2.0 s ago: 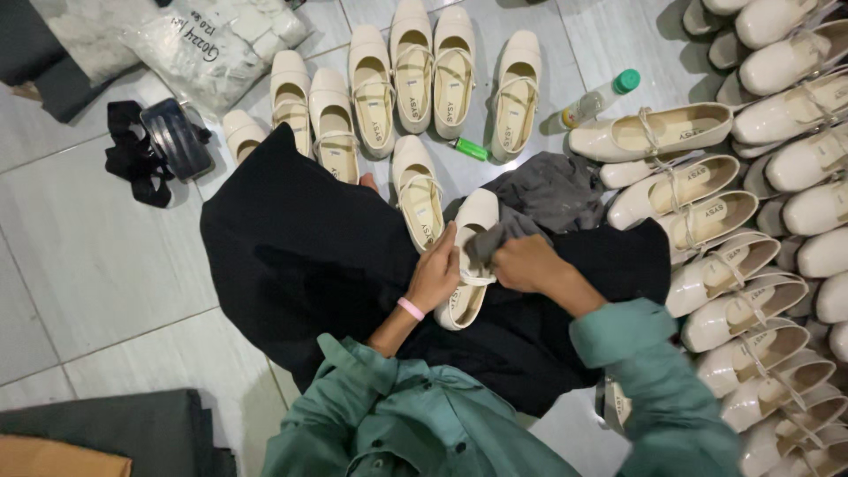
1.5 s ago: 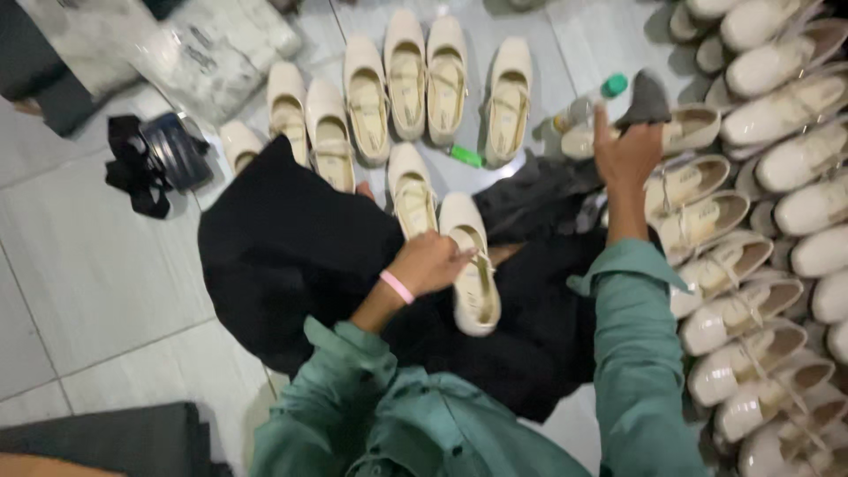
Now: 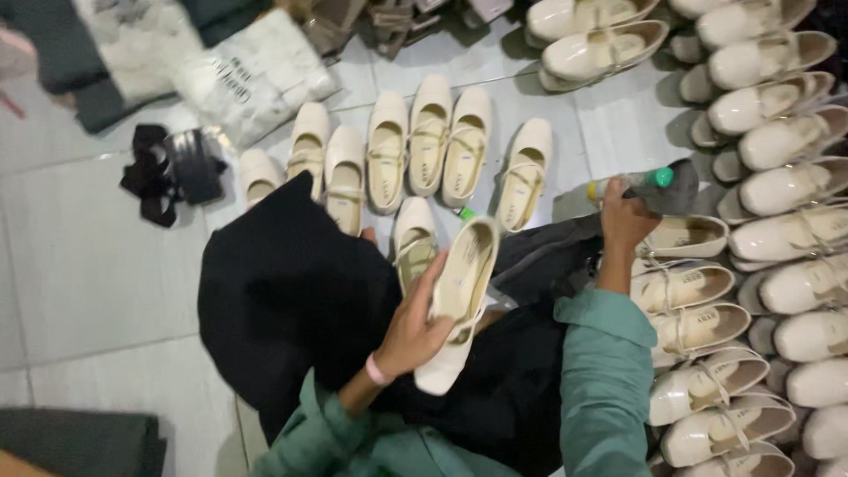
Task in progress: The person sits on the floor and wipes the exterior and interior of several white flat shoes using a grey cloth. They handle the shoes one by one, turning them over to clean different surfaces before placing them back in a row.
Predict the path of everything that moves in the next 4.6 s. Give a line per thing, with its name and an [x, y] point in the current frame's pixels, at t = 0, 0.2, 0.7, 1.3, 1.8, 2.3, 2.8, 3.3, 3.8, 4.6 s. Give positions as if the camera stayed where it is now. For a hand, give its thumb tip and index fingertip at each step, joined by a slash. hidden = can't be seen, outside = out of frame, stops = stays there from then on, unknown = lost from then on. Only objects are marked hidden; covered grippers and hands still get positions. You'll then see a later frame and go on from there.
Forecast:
cream flat shoe with strap: [458, 305] [456, 302] [435, 354] [450, 353] [457, 353] [456, 348] [452, 346] [453, 354] stops
grey cloth: [570, 245] [555, 255] [553, 264] [566, 257] [525, 285] stops
clear bottle with green cap: [627, 186] [609, 189] [610, 213] [651, 210] [600, 200] stops
left hand: [442, 318]/[437, 260] [442, 319]/[434, 252] [430, 368]/[414, 288] [442, 354]/[437, 299] [453, 361]/[448, 308] [453, 362]/[449, 310] [447, 363]/[441, 314] [453, 366]/[442, 317] stops
right hand: [613, 171]/[632, 178] [611, 175]/[625, 184] [654, 193]/[679, 208] [711, 216]/[692, 229] [522, 323]/[526, 313] [457, 365]/[465, 345] [452, 355]/[461, 339] [453, 354]/[457, 333] [463, 363]/[477, 346] [471, 337]/[482, 338]

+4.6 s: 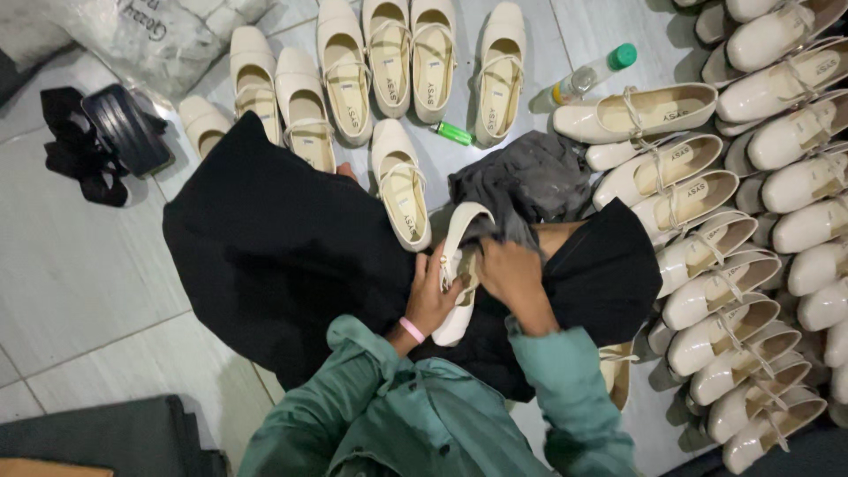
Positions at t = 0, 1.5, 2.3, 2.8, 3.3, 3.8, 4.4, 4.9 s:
cream flat shoe with strap: [460, 272] [459, 275] [465, 275] [464, 273] [461, 291] [452, 256] [498, 222] [566, 151]
grey cloth: [519, 189] [520, 190] [523, 193] [522, 189] [530, 198] [528, 189] [552, 191] [516, 187]
left hand: [462, 280]/[444, 241] [460, 287]/[447, 243] [461, 284]/[449, 239] [459, 285]/[448, 243] [448, 287]/[463, 247] [402, 261]/[451, 207] [479, 251]/[444, 201] [433, 266]/[422, 235]
right hand: [475, 252]/[487, 251] [470, 266]/[478, 261] [485, 275]/[486, 259] [485, 268]/[494, 266] [587, 231]/[554, 226] [549, 227]/[525, 220] [518, 252]/[524, 226] [573, 204]/[580, 204]

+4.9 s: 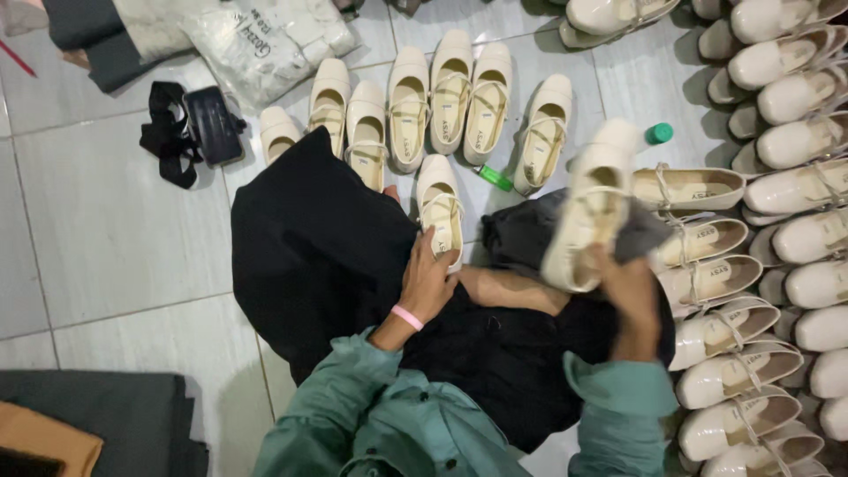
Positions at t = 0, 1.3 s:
cream flat shoe with strap: [592, 205] [218, 269]
cream flat shoe with strap: [439, 212] [169, 301]
left hand: [457, 283]/[454, 252] [258, 317]/[251, 309]
right hand: [593, 252]/[599, 255] [444, 218]/[445, 212]

